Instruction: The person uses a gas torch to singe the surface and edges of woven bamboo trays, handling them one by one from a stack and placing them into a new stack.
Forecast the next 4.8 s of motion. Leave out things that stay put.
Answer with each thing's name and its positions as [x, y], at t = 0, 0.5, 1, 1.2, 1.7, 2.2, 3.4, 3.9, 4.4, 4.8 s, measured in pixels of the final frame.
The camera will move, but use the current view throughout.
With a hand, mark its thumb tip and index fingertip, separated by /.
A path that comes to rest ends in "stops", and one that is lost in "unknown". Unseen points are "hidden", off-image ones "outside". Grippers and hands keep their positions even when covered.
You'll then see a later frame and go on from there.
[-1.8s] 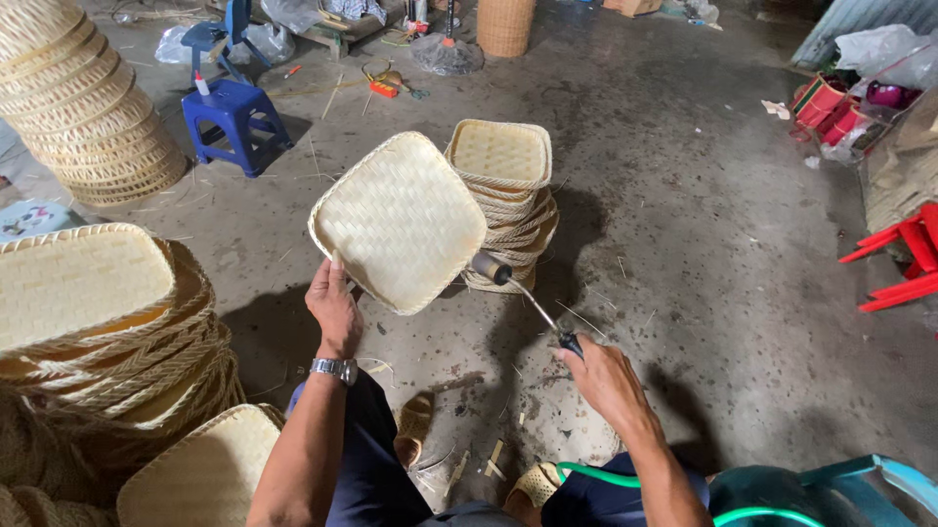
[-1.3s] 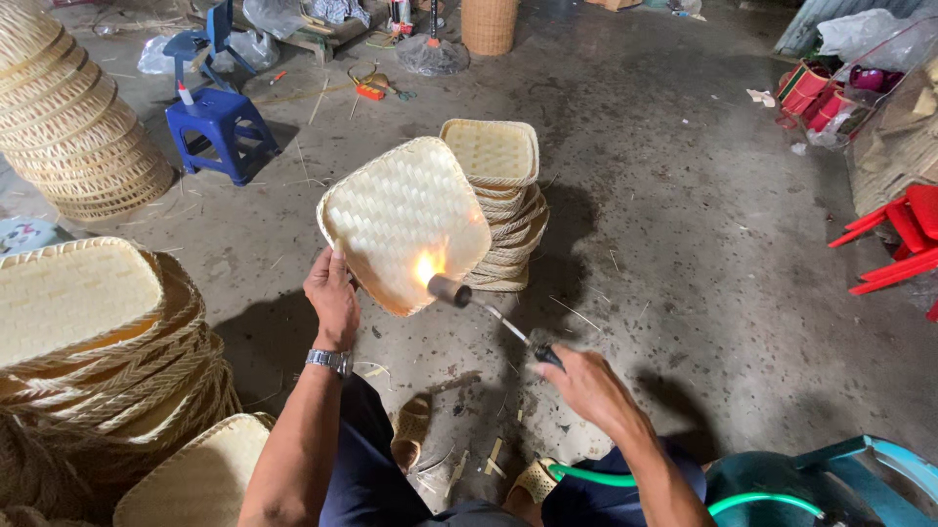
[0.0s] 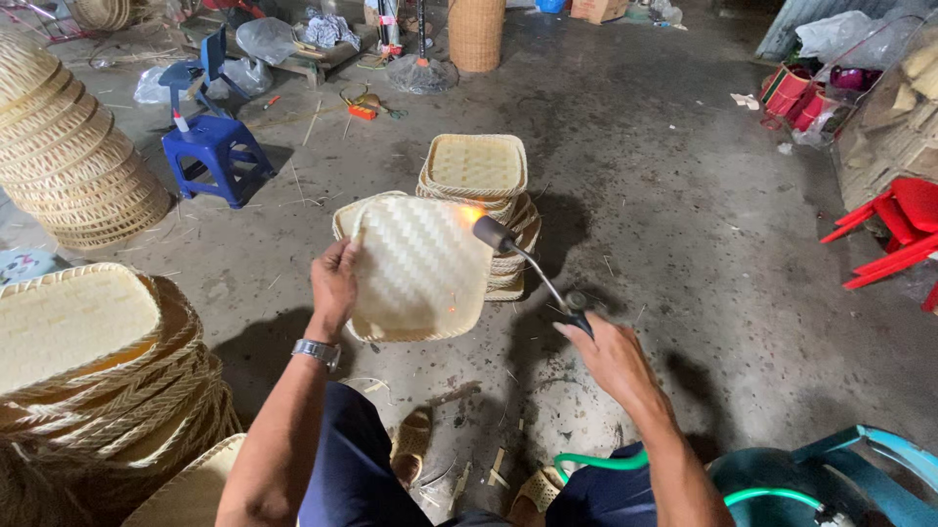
gas torch with green hose: [536, 271] [554, 337] [552, 290] [591, 292] [573, 316] [539, 317] [501, 310] [546, 315] [546, 317] [494, 287]
pale woven bamboo tray: [418, 269] [417, 262] [443, 287] [421, 304] [430, 299] [428, 322] [427, 281] [396, 260] [405, 266] [438, 294]
left hand: [353, 244]/[352, 238] [353, 235]/[354, 231] [411, 254]/[413, 231] [418, 259]/[431, 242] [429, 269]/[414, 264] [404, 305]/[400, 289] [365, 285]/[370, 273] [319, 284]/[326, 272] [324, 285]/[333, 272] [378, 295]/[386, 285]
right hand: [569, 327]/[569, 325] [588, 397]/[593, 404] [573, 351]/[578, 357] [609, 362]/[611, 375] [598, 377]/[601, 391] [563, 371]/[570, 385] [534, 365]/[545, 371] [577, 367]/[582, 375] [578, 368]/[584, 382] [525, 342]/[548, 354]

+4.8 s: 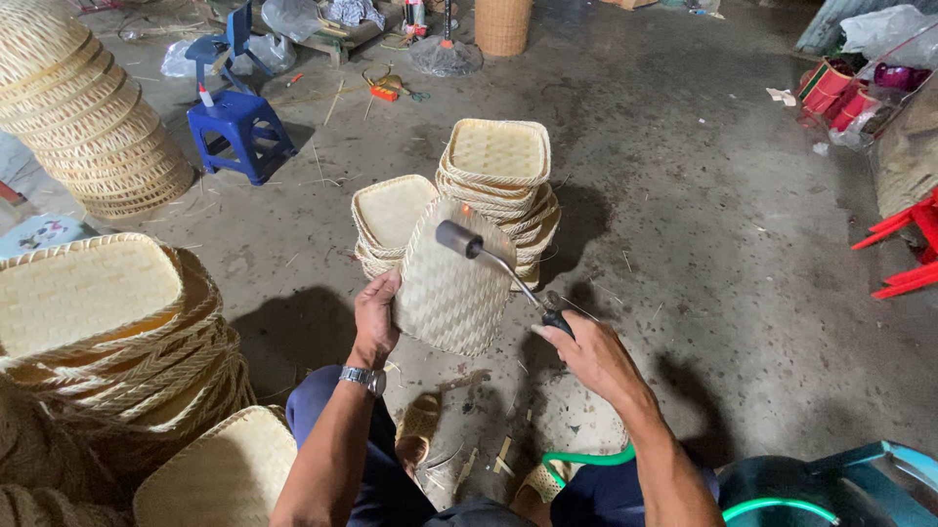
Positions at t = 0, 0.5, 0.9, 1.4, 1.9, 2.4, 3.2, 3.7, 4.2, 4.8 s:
gas torch with green hose: [511, 274] [500, 313] [500, 323] [545, 318] [562, 273] [578, 305] [564, 291] [568, 262] [576, 273] [603, 270]
pale woven bamboo tray: [454, 278] [410, 250] [381, 239] [386, 228] [428, 246] [432, 242] [344, 235] [257, 408] [235, 474] [235, 457]
left hand: [394, 276]/[403, 266] [377, 275]/[382, 264] [336, 269]/[348, 249] [323, 269]/[335, 247] [347, 265]/[361, 255] [354, 259]/[365, 248] [298, 255]/[305, 247] [283, 462]/[295, 452] outside outside/[264, 511]
right hand: [541, 331]/[563, 345] [538, 363]/[557, 362] [544, 368]/[562, 365] [593, 369]/[592, 379] [597, 331]/[599, 350] [613, 367]/[612, 369] [597, 348]/[603, 366] [600, 326]/[608, 343] [606, 333]/[606, 346] [622, 336]/[626, 360]

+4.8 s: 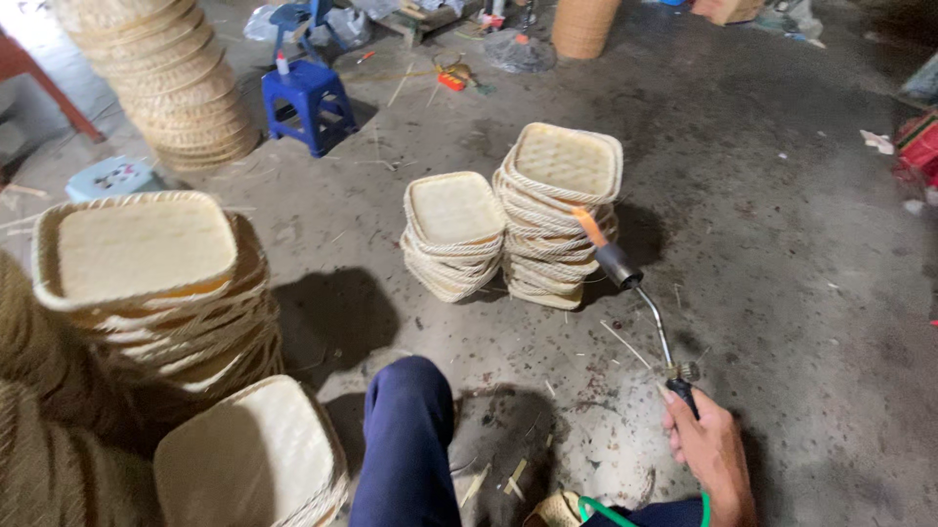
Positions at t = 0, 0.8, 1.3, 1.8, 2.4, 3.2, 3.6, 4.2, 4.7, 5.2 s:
gas torch with green hose: [657, 319] [705, 289] [694, 304] [679, 299] [586, 298] [613, 275] [632, 259] [650, 226] [647, 233] [609, 204]
yellowish checkered woven bamboo tray: [566, 162] [566, 162] [570, 161] [557, 146] [472, 152] [484, 171] [494, 177] [508, 198] [515, 205] [524, 217]
left hand: [266, 515]/[270, 492] [528, 183]/[512, 186] [533, 175]/[535, 186] [524, 186]/[523, 192] [436, 224]/[430, 225] [436, 235]/[432, 235] [440, 235]/[436, 234] [447, 243]/[443, 251] [456, 242]/[453, 243] [461, 250]/[460, 247]
right hand: [668, 395]/[667, 420] [690, 350]/[676, 364] [682, 363]/[671, 361] [670, 357]/[661, 358] [604, 366]/[607, 361] [637, 341]/[647, 339] [658, 326]/[667, 324] [673, 297]/[681, 289] [663, 290]/[678, 299] [624, 265]/[639, 267]

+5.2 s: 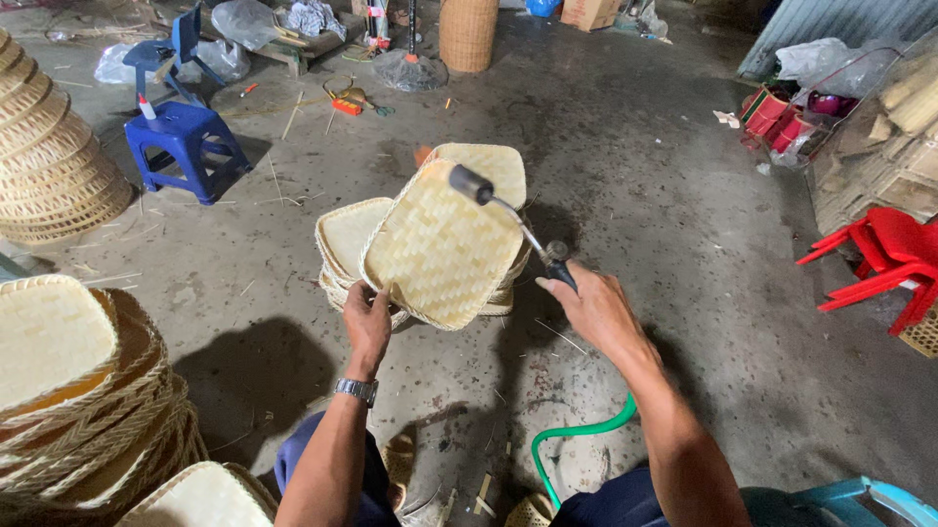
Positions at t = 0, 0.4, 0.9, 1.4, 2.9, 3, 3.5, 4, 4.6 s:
gas torch with green hose: [520, 224] [520, 291] [564, 279] [555, 288] [498, 226] [527, 218] [597, 200] [507, 285] [505, 322]
yellowish checkered woven bamboo tray: [443, 244] [419, 226] [429, 245] [443, 300] [492, 358] [509, 358] [518, 337] [459, 292] [405, 248]
left hand: [385, 288]/[383, 284] [374, 287]/[370, 289] [369, 285]/[368, 287] [385, 281]/[380, 270] [481, 310]/[480, 283] [458, 322]/[444, 293] [432, 371]/[444, 362] [401, 333]/[410, 323] [363, 312]/[366, 301]
right hand: [544, 281]/[558, 280] [549, 344]/[561, 342] [592, 336]/[600, 339] [580, 345]/[589, 348] [527, 307]/[548, 297] [545, 298]/[566, 292] [594, 275]/[608, 285] [542, 345]/[550, 348] [541, 385]/[553, 391]

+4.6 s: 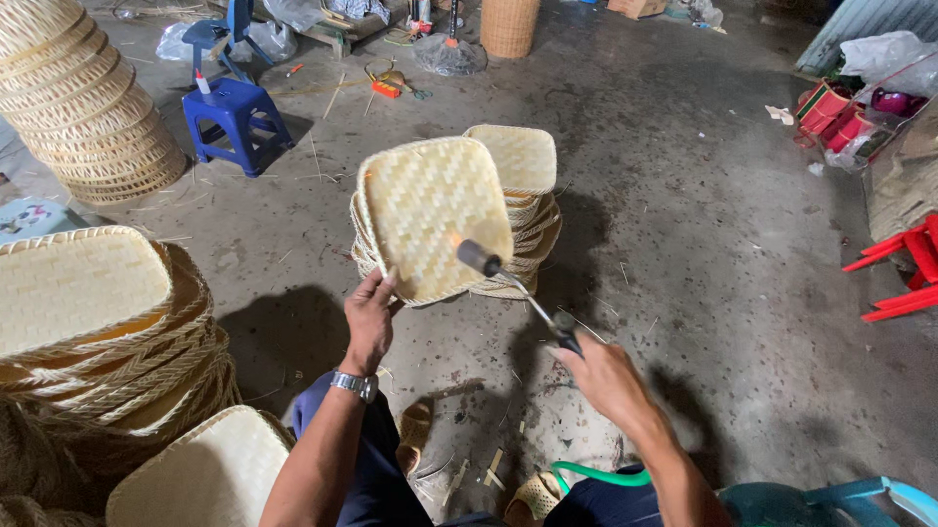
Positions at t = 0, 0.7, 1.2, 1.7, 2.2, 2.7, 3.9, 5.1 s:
gas torch with green hose: [526, 294] [564, 291] [579, 269] [584, 272] [547, 259] [531, 315] [541, 216] [552, 320]
yellowish checkered woven bamboo tray: [435, 220] [422, 223] [435, 240] [437, 258] [459, 283] [468, 235] [496, 310] [469, 311]
left hand: [392, 277]/[396, 268] [360, 270]/[367, 259] [360, 271]/[369, 261] [362, 264]/[367, 252] [393, 271]/[399, 260] [393, 262]/[399, 249] [465, 268]/[463, 260] [464, 311]/[472, 297]
right hand: [557, 355]/[569, 363] [597, 348]/[612, 352] [609, 329]/[622, 332] [617, 332]/[634, 346] [581, 316]/[593, 328] [571, 368]/[583, 379] [566, 303]/[590, 284] [589, 375]/[592, 388]

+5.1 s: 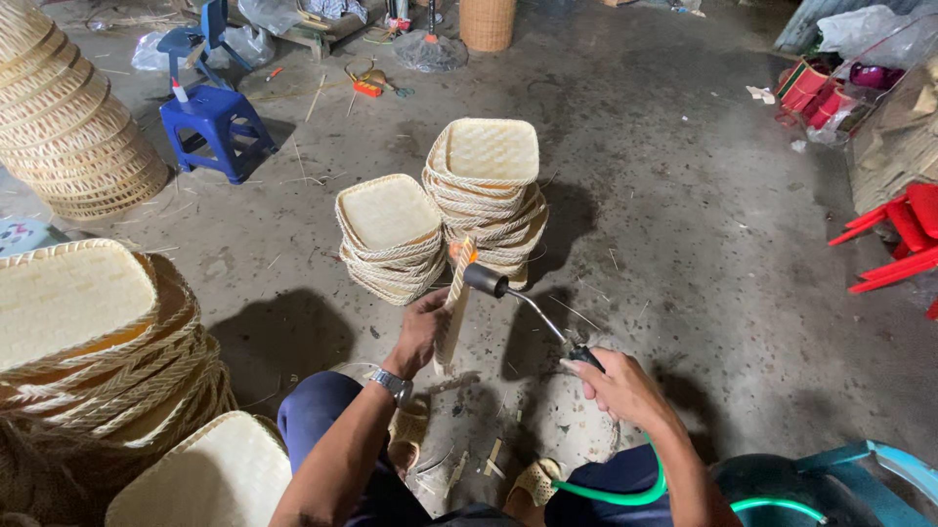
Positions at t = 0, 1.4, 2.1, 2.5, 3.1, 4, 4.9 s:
gas torch with green hose: [536, 309] [527, 270] [514, 311] [550, 302] [575, 269] [571, 232] [566, 265]
yellowish checkered woven bamboo tray: [456, 305] [447, 258] [381, 221] [377, 211] [412, 231] [453, 234] [252, 298]
left hand: [450, 304]/[458, 290] [398, 278]/[410, 273] [339, 254]/[350, 229] [306, 255]/[323, 235] [320, 253]/[338, 246] [396, 255]/[406, 247] [242, 346]/[242, 344]
right hand: [575, 361]/[580, 374] [564, 338]/[571, 357] [559, 366]/[570, 382] [592, 360]/[605, 385] [613, 331]/[625, 358] [599, 290]/[605, 311] [594, 330]/[598, 347]

